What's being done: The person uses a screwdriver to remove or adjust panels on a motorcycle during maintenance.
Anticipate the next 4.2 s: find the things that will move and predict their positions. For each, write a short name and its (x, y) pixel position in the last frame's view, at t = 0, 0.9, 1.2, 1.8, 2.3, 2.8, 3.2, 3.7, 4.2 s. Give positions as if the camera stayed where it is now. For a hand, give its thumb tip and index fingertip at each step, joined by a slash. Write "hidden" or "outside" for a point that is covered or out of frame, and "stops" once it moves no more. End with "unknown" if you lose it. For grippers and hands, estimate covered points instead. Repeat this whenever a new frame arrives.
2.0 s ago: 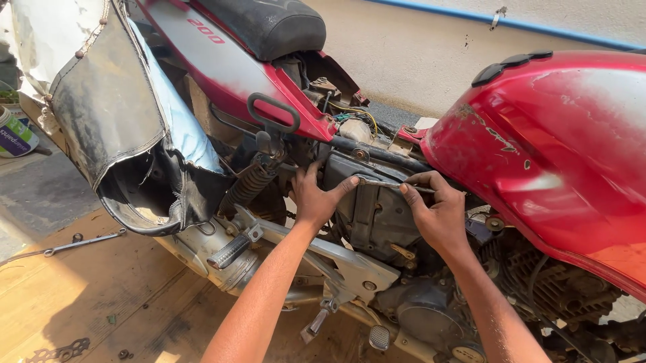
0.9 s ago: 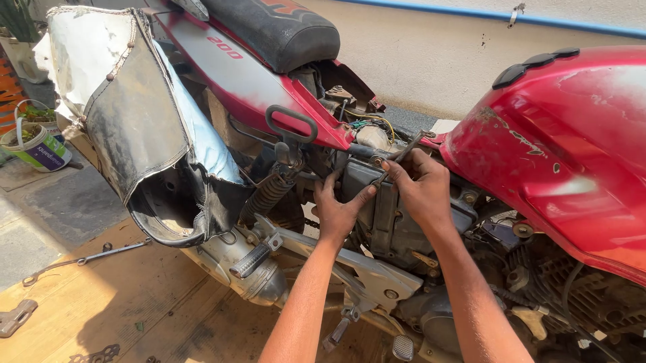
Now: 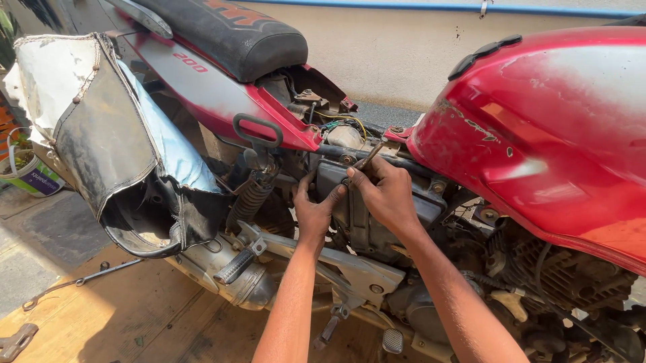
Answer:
metal ring spanner: (366, 161) (377, 192) (380, 196) (377, 195) (384, 193) (386, 189) (384, 174) (381, 160) (319, 154)
right hand: (351, 171)/(359, 172) (358, 188)/(362, 178) (360, 194)/(365, 181) (356, 197)/(362, 179) (362, 194)/(366, 185) (364, 189)/(374, 180) (398, 169)/(398, 170) (385, 153)/(385, 155) (328, 173)/(331, 161)

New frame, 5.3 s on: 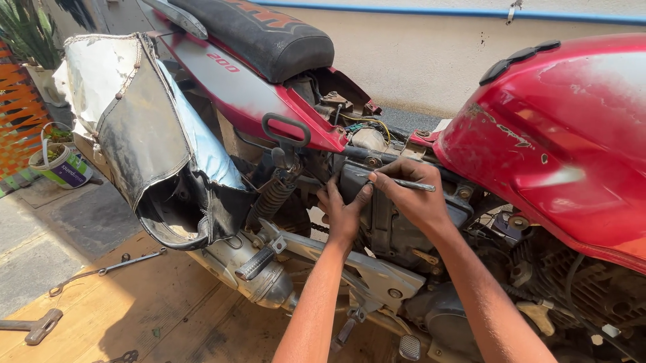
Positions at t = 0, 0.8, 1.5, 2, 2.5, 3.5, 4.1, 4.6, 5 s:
right hand: (375, 177)/(377, 175) (391, 196)/(393, 188) (391, 189)/(394, 182) (424, 169)/(421, 172) (414, 176)/(412, 178) (412, 188)/(409, 183) (421, 178)/(416, 178) (413, 180)/(413, 178) (405, 170)/(422, 161)

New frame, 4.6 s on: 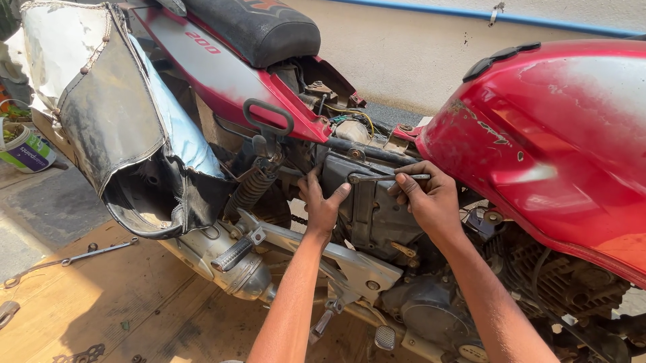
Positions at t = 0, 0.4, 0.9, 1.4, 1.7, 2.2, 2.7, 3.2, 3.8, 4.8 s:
metal ring spanner: (390, 177) (387, 171) (375, 155) (323, 148) (308, 175) (377, 153) (381, 159) (380, 158) (373, 151) (302, 153)
left hand: (348, 185)/(323, 164) (349, 183)/(322, 166) (350, 186)/(323, 166) (347, 186)/(322, 163) (336, 179)/(318, 163) (344, 185)/(316, 164) (336, 178)/(320, 162) (330, 174)/(319, 163) (345, 175)/(316, 165) (335, 179)/(314, 162)
right hand: (398, 176)/(398, 174) (391, 166)/(408, 157) (369, 156)/(370, 151) (328, 163)/(329, 147) (323, 181)/(319, 170) (371, 159)/(368, 154) (373, 164)/(373, 159) (371, 163)/(373, 159) (361, 162)/(364, 156) (319, 168)/(316, 154)

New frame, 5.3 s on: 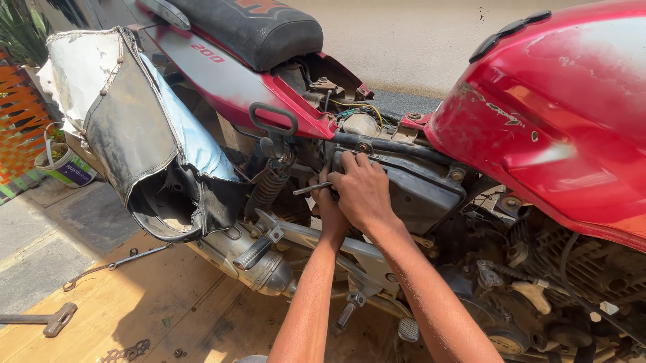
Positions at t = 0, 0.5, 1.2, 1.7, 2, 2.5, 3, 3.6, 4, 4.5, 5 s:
metal ring spanner: (319, 187) (336, 158) (397, 162) (396, 162) (396, 163) (393, 166) (393, 163) stops
left hand: (343, 180)/(335, 163) (354, 179)/(327, 165) (361, 182)/(330, 164) (352, 175)/(331, 164) (351, 174)/(332, 166) (350, 176)/(333, 169) (348, 175)/(335, 170) (351, 178)/(333, 166) (359, 175)/(333, 165) stops
right hand: (343, 188)/(335, 182) (346, 174)/(349, 160) (380, 169)/(386, 162) (378, 171)/(384, 164) (377, 172)/(384, 163) (373, 176)/(380, 167) (372, 174)/(378, 167) (374, 172)/(378, 167) (375, 172)/(381, 166) (401, 151)/(403, 154) (411, 150)/(413, 152)

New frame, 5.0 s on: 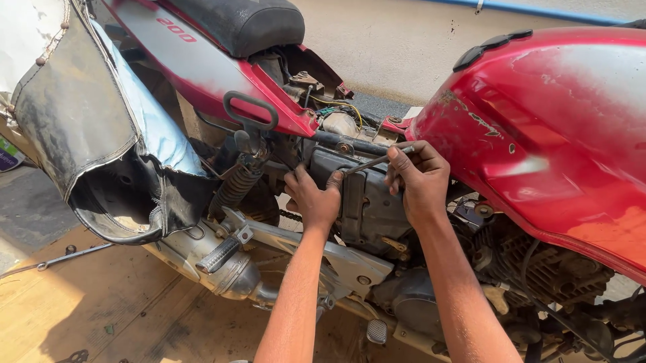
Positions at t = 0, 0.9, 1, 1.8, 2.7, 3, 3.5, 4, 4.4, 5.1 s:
metal ring spanner: (378, 160) (374, 161) (374, 161) (308, 149) (374, 149) (367, 166) (364, 163) (362, 159) (344, 142) (329, 155)
left hand: (340, 175)/(305, 166) (344, 173)/(308, 161) (345, 173)/(309, 161) (311, 166)/(316, 170) (300, 156)/(301, 160) (303, 157)/(298, 155) (312, 157)/(298, 152) (319, 163)/(299, 153) (314, 165)/(309, 158) (316, 149)/(324, 150)
right hand: (394, 151)/(394, 153) (374, 157)/(382, 157) (375, 156)/(382, 154) (323, 165)/(332, 160) (354, 149)/(356, 153) (346, 167)/(352, 166) (341, 166)/(349, 163) (340, 165)/(348, 164) (333, 157)/(345, 150) (345, 157)/(349, 144)

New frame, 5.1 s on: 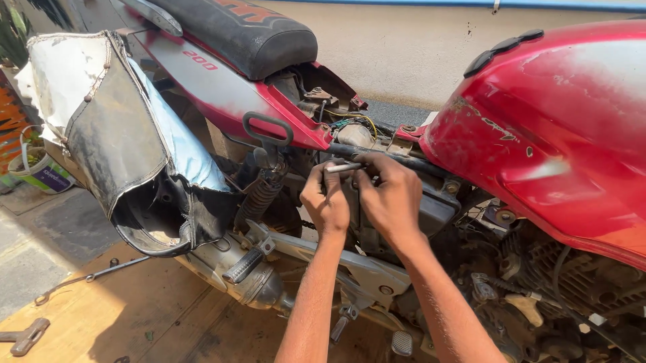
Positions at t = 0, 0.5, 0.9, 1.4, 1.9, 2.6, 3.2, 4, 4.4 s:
metal ring spanner: (343, 167) (354, 179) (341, 195) (349, 198) (351, 198) (355, 197) (359, 202) (372, 212) (373, 216)
left hand: (331, 162)/(339, 163) (345, 144)/(349, 165) (309, 158)/(324, 182) (336, 173)/(332, 194) (351, 195)/(317, 203) (354, 195)/(324, 197) (352, 196)/(327, 202) (361, 219)/(343, 239) (360, 223)/(346, 250)
right hand: (359, 169)/(362, 157) (363, 196)/(372, 179) (350, 205)/(336, 228) (365, 196)/(352, 212) (365, 196)/(355, 216) (367, 191)/(351, 212) (369, 195)/(350, 211) (369, 203)/(364, 230) (368, 213)/(361, 230)

